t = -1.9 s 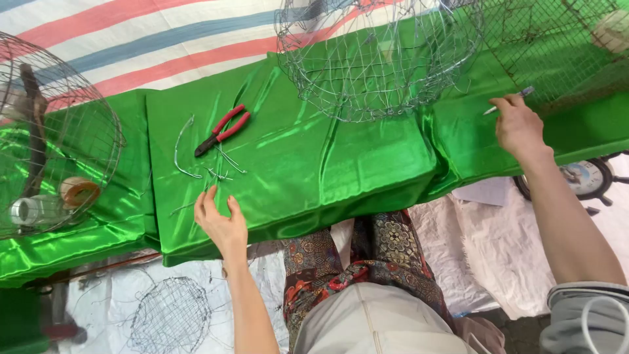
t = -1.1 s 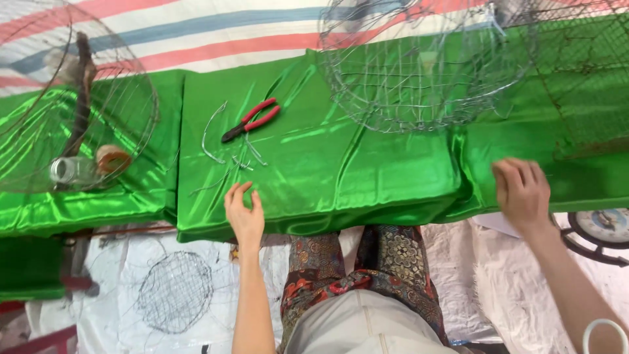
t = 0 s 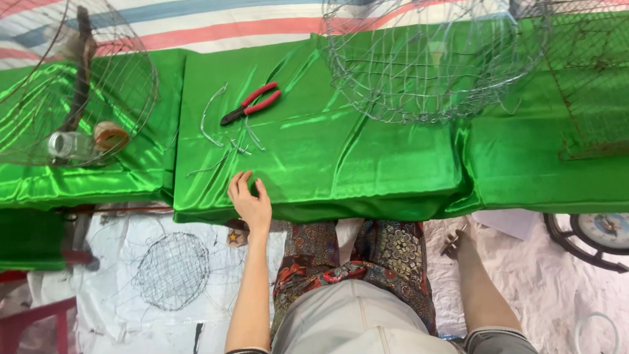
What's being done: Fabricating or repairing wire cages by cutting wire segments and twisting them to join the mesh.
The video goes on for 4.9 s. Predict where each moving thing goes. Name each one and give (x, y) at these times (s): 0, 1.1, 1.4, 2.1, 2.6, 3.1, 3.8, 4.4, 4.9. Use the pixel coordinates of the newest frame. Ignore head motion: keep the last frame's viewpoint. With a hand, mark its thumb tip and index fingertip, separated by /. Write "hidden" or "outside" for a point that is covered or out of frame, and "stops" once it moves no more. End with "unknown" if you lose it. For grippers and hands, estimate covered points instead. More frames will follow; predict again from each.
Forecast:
red-handled cutting pliers: (250, 104) (255, 98) (275, 116) (598, 73) (572, 78) (543, 103) (479, 107) (513, 134) (434, 168)
silver wire mesh cage: (435, 45) (435, 45) (435, 45) (435, 45) (446, 8) (447, 29) (354, 72) (348, 73) (348, 73)
left hand: (257, 181)/(250, 173) (249, 114)/(242, 104) (261, 132)/(258, 118) (308, 25)/(305, 27) outside/(325, 18) (320, 10)/(324, 17) (246, 98)/(248, 89) (221, 121)/(208, 113) (238, 144)/(229, 142)
right hand: (456, 229)/(457, 235) (573, 205)/(562, 195) (317, 157)/(319, 107) (563, 74)/(568, 72) (564, 67)/(543, 82) (564, 78)/(544, 77) (478, 97)/(469, 100) (502, 121)/(499, 117) (415, 180)/(396, 171)

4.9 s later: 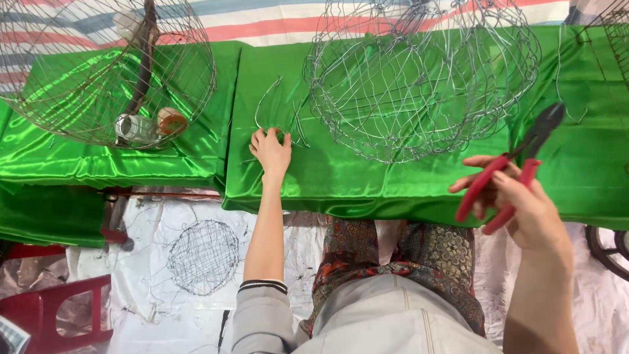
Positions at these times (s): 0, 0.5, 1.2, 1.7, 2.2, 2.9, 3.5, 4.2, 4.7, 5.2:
red-handled cutting pliers: (516, 165) (358, 211) (364, 205) (370, 206) (373, 212) (360, 213) (365, 215) stops
straight wire segment: (300, 129) (300, 129) (300, 129) (300, 129) (300, 129) (300, 129) (289, 130) (306, 99) (411, 76) (411, 75)
left hand: (288, 135)/(278, 132) (299, 138)/(293, 139) (282, 125)/(279, 124) (296, 128)/(293, 130) (305, 126)/(295, 125) (280, 134)/(274, 129) (285, 134)/(283, 135) (307, 109)/(304, 93) (405, 88)/(404, 71) (400, 86)/(403, 78)
right hand: (492, 176)/(469, 167) (348, 226)/(353, 230) (349, 209)/(353, 217) (355, 211)/(363, 210) (361, 220)/(365, 221) (345, 221)/(351, 233) (352, 222)/(356, 234) (357, 223)/(360, 232) (362, 222)/(366, 236) (358, 225)/(364, 240)

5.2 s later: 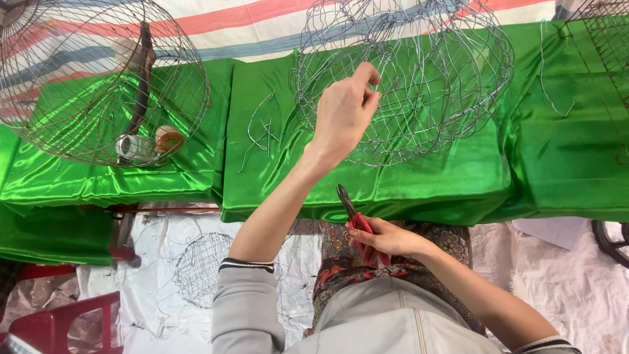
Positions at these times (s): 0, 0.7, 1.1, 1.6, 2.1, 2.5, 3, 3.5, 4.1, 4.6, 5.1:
straight wire segment: (378, 84) hidden hidden hidden hidden hidden hidden hidden hidden (358, 83) (361, 103)
left hand: (373, 94)/(375, 86) (371, 93)/(372, 87) (372, 93)/(372, 89) (374, 86)/(376, 81) (360, 90)/(360, 70) (361, 103)/(365, 88) (368, 100)/(379, 92) (362, 101)/(369, 92) (360, 95)/(363, 93) (361, 97)/(358, 70) (365, 115)/(364, 93)
right hand: (347, 230)/(354, 245) (348, 230)/(352, 244) (349, 231)/(351, 236) (351, 232)/(355, 245) (352, 232)/(356, 244) (352, 235)/(356, 232) (348, 235)/(353, 230) (348, 235)/(355, 243) (350, 236)/(358, 244) (360, 237)/(362, 245) (358, 240)/(362, 246)

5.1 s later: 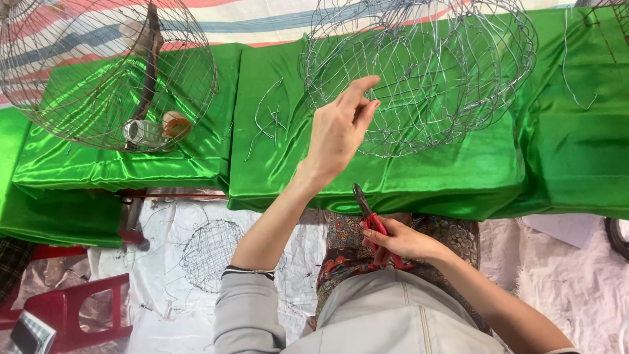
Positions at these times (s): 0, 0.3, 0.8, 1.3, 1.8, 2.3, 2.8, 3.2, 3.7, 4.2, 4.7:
red-handled cutting pliers: (372, 221) (373, 221) (375, 224) (417, 203) (594, 138) (608, 124) (591, 135) (601, 135) stops
silver wire mesh cage: (420, 64) (420, 64) (420, 64) (420, 64) (420, 64) (420, 64) (420, 64) (420, 64) (420, 64) (414, 46) (415, 48)
straight wire segment: (374, 90) (376, 83) (381, 74) (387, 69) (393, 70) (398, 70) (398, 68) (395, 70) (393, 71) (401, 70) (404, 66)
left hand: (376, 105)/(376, 81) (379, 94)/(381, 74) (381, 87)/(384, 62) (387, 84)/(393, 54) (389, 83)/(391, 65) (392, 85)/(397, 71) (389, 82)/(394, 71) (390, 84)/(393, 71) (389, 80)/(392, 68) (394, 87)/(397, 74) (398, 89)/(401, 75)
right hand: (364, 232)/(368, 239) (361, 232)/(365, 231) (365, 234)/(367, 237) (415, 216)/(413, 216) (582, 153)/(589, 141) (596, 134)/(614, 127) (574, 135)/(603, 134) (592, 78)/(608, 49) (410, 70)/(413, 36) (416, 75)/(416, 38) (417, 66)/(412, 47)

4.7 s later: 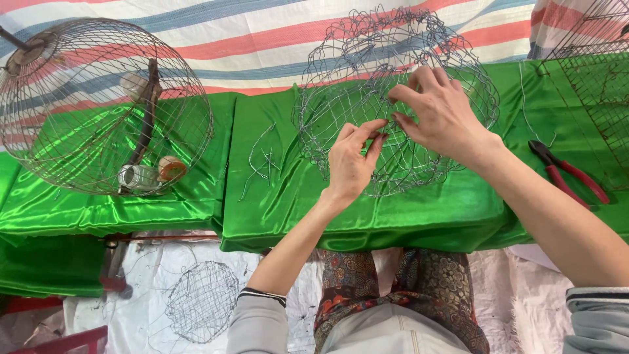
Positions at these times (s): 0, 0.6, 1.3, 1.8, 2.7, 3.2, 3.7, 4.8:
left hand: (385, 136)/(386, 124) (389, 136)/(390, 125) (389, 134)/(392, 124) (383, 146)/(388, 119) (364, 163)/(361, 163) (376, 151)/(373, 138) (376, 148)/(377, 138) (372, 146)/(374, 132)
right hand: (400, 115)/(394, 100) (398, 108)/(392, 99) (392, 104)/(392, 99) (385, 103)/(391, 99) stops

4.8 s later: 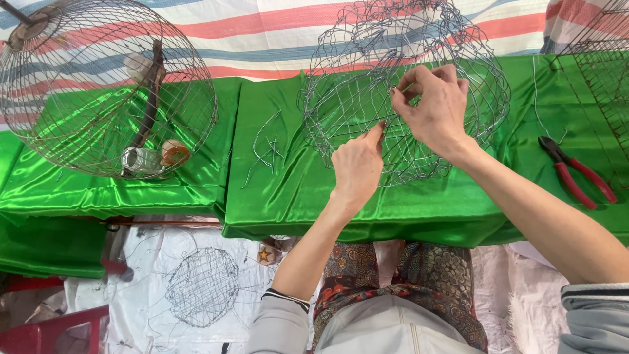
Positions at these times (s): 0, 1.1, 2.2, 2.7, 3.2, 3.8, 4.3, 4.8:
left hand: (379, 136)/(382, 122) (381, 136)/(386, 119) (376, 138)/(382, 122) (378, 135)/(381, 125) (380, 136)/(386, 120) (381, 133)/(382, 113) (363, 141)/(372, 129) (364, 133)/(369, 123)
right hand: (393, 92)/(401, 86) (392, 93)/(400, 86) (399, 97)/(399, 92) (396, 97)/(397, 99) (399, 91)/(399, 103) (401, 90)/(401, 107) (412, 77)/(395, 94) (407, 86)/(407, 76)

